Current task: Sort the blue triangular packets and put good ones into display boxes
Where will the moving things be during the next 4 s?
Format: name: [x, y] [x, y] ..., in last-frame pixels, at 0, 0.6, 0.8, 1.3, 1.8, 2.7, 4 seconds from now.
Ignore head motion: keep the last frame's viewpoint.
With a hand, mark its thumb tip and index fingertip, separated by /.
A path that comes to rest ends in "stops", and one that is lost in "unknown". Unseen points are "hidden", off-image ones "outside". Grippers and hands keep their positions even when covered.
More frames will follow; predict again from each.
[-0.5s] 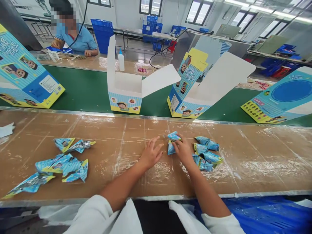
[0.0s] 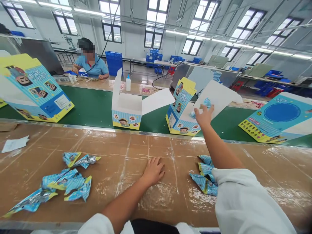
pair of blue triangular packets: [205, 164] [205, 164] [205, 164] [206, 163] [201, 160] [202, 153] [158, 167]
left hand: [164, 172]/[165, 166] [161, 171]/[163, 165] [160, 171]/[161, 165] [159, 171]/[161, 165] [160, 172]/[162, 166] [159, 171]/[161, 165] [161, 164]/[157, 158]
right hand: [196, 110]/[199, 107] [191, 152]/[200, 145] [202, 153]/[211, 148] [209, 164]/[210, 161] [206, 163]/[205, 162] [207, 155]/[205, 154] [164, 167]/[165, 167]

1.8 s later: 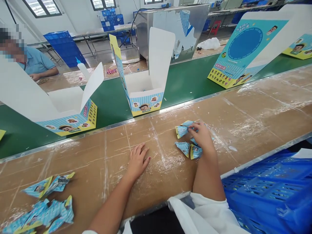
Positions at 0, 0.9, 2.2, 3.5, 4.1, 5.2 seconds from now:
pair of blue triangular packets: [184, 129] [183, 122] [142, 155] [134, 144] [132, 147] [153, 131]
left hand: [148, 157]/[149, 150] [147, 156]/[148, 150] [143, 152]/[140, 146] [133, 148]/[129, 140] [135, 147]/[129, 144] [133, 150]/[124, 138]
right hand: [189, 129]/[188, 129] [189, 122]/[187, 121] [149, 152]/[149, 152] [139, 143]/[139, 142] [136, 143]/[140, 145] [149, 131]/[152, 140]

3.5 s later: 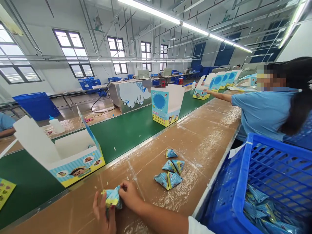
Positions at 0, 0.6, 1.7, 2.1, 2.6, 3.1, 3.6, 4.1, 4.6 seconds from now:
pair of blue triangular packets: [113, 197] [110, 203] [131, 172] [141, 166] [133, 177] [132, 178] [132, 177] [132, 176] [145, 157]
left hand: [111, 204]/[106, 193] [113, 201]/[107, 200] [111, 207]/[100, 193] [126, 196]/[124, 187] [123, 198]/[124, 190] [128, 194]/[128, 187] [133, 183]/[132, 183] [131, 197]/[127, 187] [130, 200]/[128, 190]
right hand: [119, 193]/[119, 192] [115, 194]/[120, 197] [126, 173]/[132, 183] [136, 171]/[140, 174] [131, 177]/[139, 179] [132, 180]/[137, 185] [97, 217]/[93, 218] [134, 179]/[139, 179] [143, 160]/[149, 166]

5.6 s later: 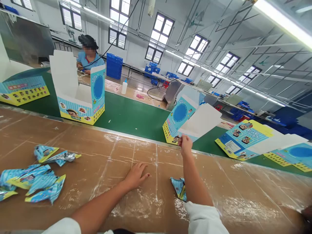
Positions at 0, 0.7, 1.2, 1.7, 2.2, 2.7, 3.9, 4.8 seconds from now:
blue triangular packet: [190, 184] [190, 184] [190, 184] [189, 181] [175, 183] [148, 166] [169, 163] [163, 157]
blue triangular packet: hidden hidden [187, 195] [196, 188] [183, 188] [152, 165] [174, 160] [167, 155]
open blue and yellow display box: [183, 122] [183, 122] [183, 122] [183, 122] [183, 122] [183, 122] [183, 122] [159, 125]
left hand: [148, 174]/[149, 167] [145, 179]/[147, 175] [145, 180]/[147, 176] [146, 180]/[148, 176] [146, 180]/[147, 176] [143, 166]/[146, 158] [136, 158]/[139, 162] [145, 134]/[147, 129]
right hand: [184, 132]/[184, 138] [191, 183]/[193, 184] [193, 193]/[194, 202] [206, 198]/[203, 204] [179, 181]/[179, 187] [158, 165]/[156, 170] [162, 164]/[160, 172] [164, 159]/[163, 164]

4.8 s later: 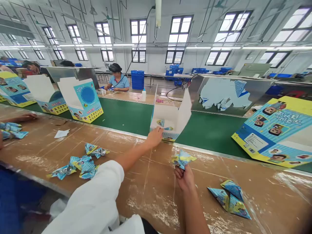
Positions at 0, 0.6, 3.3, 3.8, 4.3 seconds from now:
blue triangular packet: [181, 159] [178, 159] [161, 158] stops
blue triangular packet: [185, 157] [180, 165] [162, 154] [161, 154] [164, 162]
right hand: [182, 161]/[183, 167] [183, 160]/[183, 168] [163, 156]/[163, 162] [164, 154]/[164, 161] [165, 157]/[166, 163]

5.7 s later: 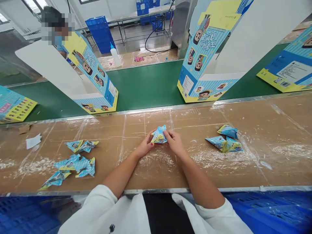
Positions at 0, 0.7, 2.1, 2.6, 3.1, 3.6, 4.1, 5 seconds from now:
blue triangular packet: [158, 136] [160, 135] [160, 138] [150, 133] [167, 125] [171, 72] hidden hidden
blue triangular packet: [162, 131] [164, 130] [168, 130] [168, 138] [174, 132] [175, 73] hidden hidden
open blue and yellow display box: [206, 65] [206, 65] [206, 65] [206, 65] [206, 65] [206, 65] [164, 83] [146, 78]
left hand: [153, 143]/[158, 131] [155, 138]/[154, 139] [155, 137]/[152, 139] [147, 131]/[146, 135] [154, 135]/[156, 140] [159, 138]/[159, 142] [160, 139]/[160, 142] [158, 138]/[157, 141]
right hand: [163, 131]/[166, 139] [164, 131]/[169, 139] [165, 131]/[171, 124] [168, 137]/[164, 134] [173, 127]/[166, 127] [168, 74]/[175, 65] [159, 111]/[156, 103] [154, 104]/[153, 94]

